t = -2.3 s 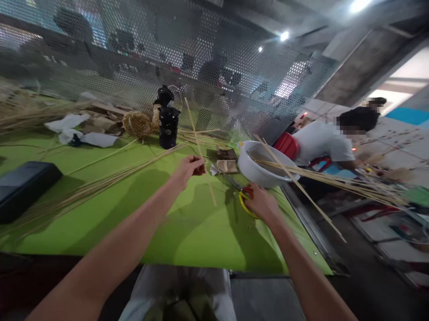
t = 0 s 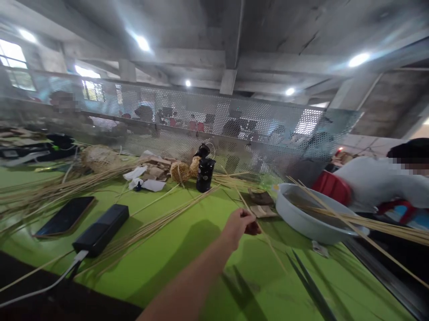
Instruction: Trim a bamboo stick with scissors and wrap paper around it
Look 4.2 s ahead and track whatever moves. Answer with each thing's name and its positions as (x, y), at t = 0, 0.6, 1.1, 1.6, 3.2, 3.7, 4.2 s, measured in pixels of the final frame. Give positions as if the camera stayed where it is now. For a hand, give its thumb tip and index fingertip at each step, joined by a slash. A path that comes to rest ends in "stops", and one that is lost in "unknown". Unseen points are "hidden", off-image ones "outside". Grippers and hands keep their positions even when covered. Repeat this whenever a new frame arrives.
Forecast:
thin bamboo stick: (252, 217) (256, 218) (251, 206) stops

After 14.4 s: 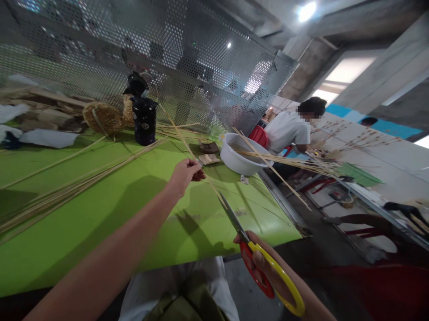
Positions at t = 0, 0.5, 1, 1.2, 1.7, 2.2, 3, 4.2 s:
left hand: (202, 167)/(200, 167) (202, 167)/(200, 168) (204, 168)/(201, 169) (204, 168)/(202, 169) (206, 171)/(203, 171) (202, 165)/(200, 168) (205, 169)/(202, 172) (210, 174)/(207, 176)

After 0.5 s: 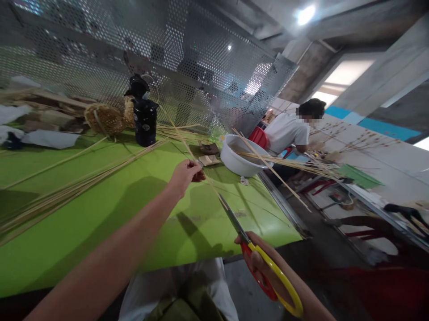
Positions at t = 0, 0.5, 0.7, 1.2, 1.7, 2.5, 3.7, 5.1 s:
thin bamboo stick: (194, 159) (193, 157) (194, 157) (196, 158) (196, 160) (197, 161) (200, 163) (209, 172)
left hand: (203, 168)/(200, 168) (204, 169)/(202, 170) (205, 169)/(202, 170) (206, 172)/(204, 172) (202, 166)/(201, 169) (205, 170)/(203, 173) (211, 175)/(207, 177) (215, 177)/(212, 181)

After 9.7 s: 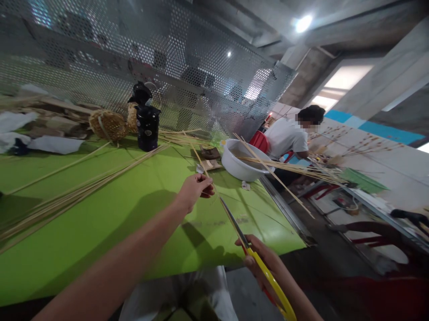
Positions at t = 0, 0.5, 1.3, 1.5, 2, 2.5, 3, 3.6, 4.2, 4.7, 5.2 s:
thin bamboo stick: (208, 177) (209, 177) (210, 179) (210, 179) (212, 181) (213, 182) (213, 182) (213, 182) (214, 184) (210, 180) (210, 179)
left hand: (213, 180)/(210, 184) (215, 181)/(213, 185) (216, 183)/(214, 186) (216, 183)/(213, 187) (217, 186)/(216, 189) (218, 185)/(215, 189) (218, 187)/(216, 190) (218, 187)/(216, 190) (219, 188)/(217, 190) (215, 183)/(213, 187) (215, 184)/(213, 186)
right hand: (242, 255)/(238, 245) (245, 250)/(238, 244) (243, 246)/(237, 243) (244, 247)/(237, 244) (242, 243)/(237, 243) (245, 249)/(237, 243) (245, 249)/(236, 243) (246, 247)/(237, 244) (243, 244)/(237, 242) (244, 250)/(236, 244) (243, 248)/(237, 246)

